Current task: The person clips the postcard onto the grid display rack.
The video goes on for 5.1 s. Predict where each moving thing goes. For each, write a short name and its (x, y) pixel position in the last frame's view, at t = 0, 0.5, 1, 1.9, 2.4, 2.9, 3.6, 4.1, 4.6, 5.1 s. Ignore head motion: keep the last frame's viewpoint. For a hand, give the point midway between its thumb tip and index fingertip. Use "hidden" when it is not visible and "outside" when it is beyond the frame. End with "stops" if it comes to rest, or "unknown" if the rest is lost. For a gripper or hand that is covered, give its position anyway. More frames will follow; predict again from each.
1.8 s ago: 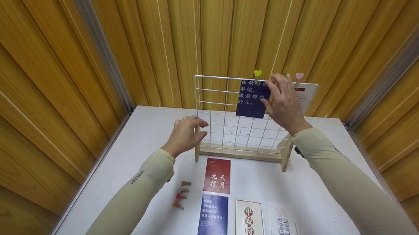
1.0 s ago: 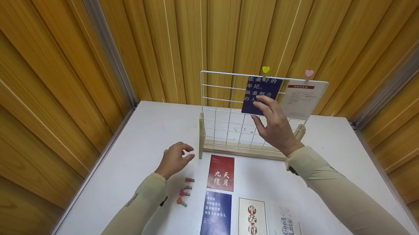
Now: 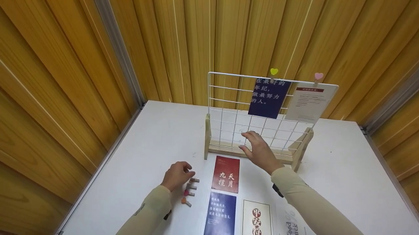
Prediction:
red postcard with white characters: (226, 174) (226, 174) (226, 174) (225, 174) (225, 171) (226, 168) (227, 165) (225, 152) (224, 130) (224, 112)
light pink heart clothespin: (194, 180) (194, 180) (194, 180) (192, 179) (191, 180) (189, 180) (192, 169) (192, 166) (194, 162) (196, 163)
left hand: (196, 174) (195, 181) (195, 181) (193, 177) (194, 176) (194, 177) (196, 167) (196, 163) (198, 159) (200, 160)
right hand: (244, 142) (238, 159) (235, 167) (233, 168) (236, 161) (237, 156) (236, 154) (236, 142) (236, 123) (237, 106)

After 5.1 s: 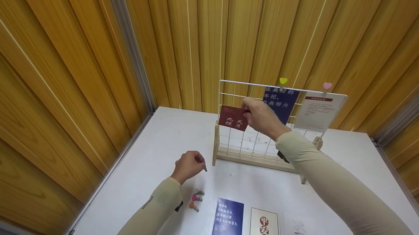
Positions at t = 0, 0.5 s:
red postcard with white characters: (234, 118) (234, 109)
right hand: (247, 113) (249, 102)

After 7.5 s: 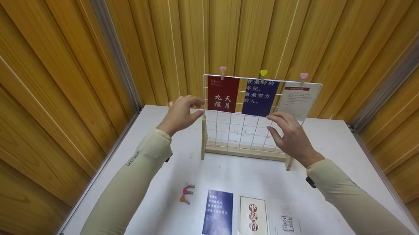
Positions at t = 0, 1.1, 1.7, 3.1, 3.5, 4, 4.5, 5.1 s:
white Good Luck postcard: (287, 222) (287, 222) (287, 222) (287, 222) (288, 220) (289, 209) (289, 200) (287, 186)
gray heart clothespin: (190, 186) (190, 186) (190, 186) (190, 186) (191, 186) (191, 183) (190, 183) (193, 175)
left hand: (208, 110) (196, 158) (194, 172) (190, 188) (191, 187) (191, 186) (190, 183) (195, 175)
right hand: (271, 125) (283, 172) (286, 201) (295, 214) (299, 209) (302, 195) (303, 186) (302, 176)

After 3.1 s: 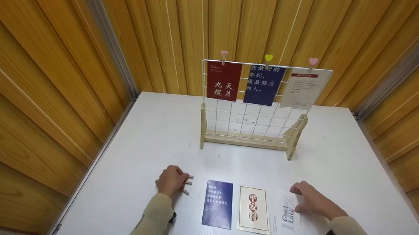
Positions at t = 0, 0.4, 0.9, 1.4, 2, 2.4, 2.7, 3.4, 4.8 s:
white Good Luck postcard: (288, 212) (289, 210) (291, 200) (291, 191) (289, 178) (287, 168) (284, 162) (281, 151) (280, 132)
gray heart clothespin: (190, 177) (191, 177) (190, 175) (189, 174) (192, 166) (195, 164) (196, 166) (197, 167) (206, 161)
left hand: (189, 178) (190, 177) (190, 176) (189, 173) (194, 165) (197, 163) (197, 164) (198, 166) (207, 161)
right hand: (296, 204) (300, 199) (304, 185) (305, 177) (305, 167) (303, 161) (300, 156) (297, 147) (294, 131)

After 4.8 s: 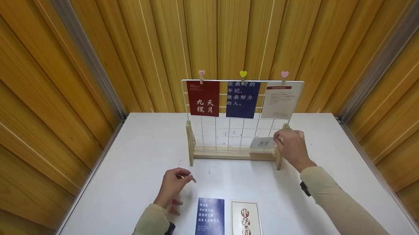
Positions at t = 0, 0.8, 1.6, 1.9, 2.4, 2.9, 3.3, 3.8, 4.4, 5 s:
gray heart clothespin: (193, 179) (211, 161) (240, 143) (247, 140) (254, 133) (260, 128) (263, 127) hidden hidden hidden
left hand: (195, 178) (214, 161) (244, 143) (252, 139) (260, 135) (265, 131) (267, 130) (270, 130) stops
right hand: (278, 140) (275, 134) stops

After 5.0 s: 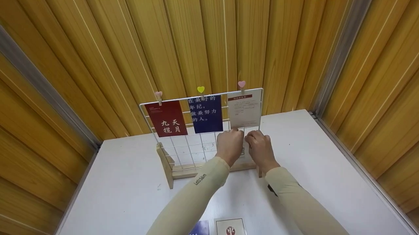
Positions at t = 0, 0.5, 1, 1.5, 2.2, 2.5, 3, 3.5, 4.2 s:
left hand: (243, 140) (239, 142) (227, 148) (218, 153) (190, 170) (171, 185) (161, 199) (156, 215) (159, 233)
right hand: (250, 141) (250, 141) (249, 140) (251, 141) (257, 154) (250, 184) (244, 211) (243, 228) (241, 231)

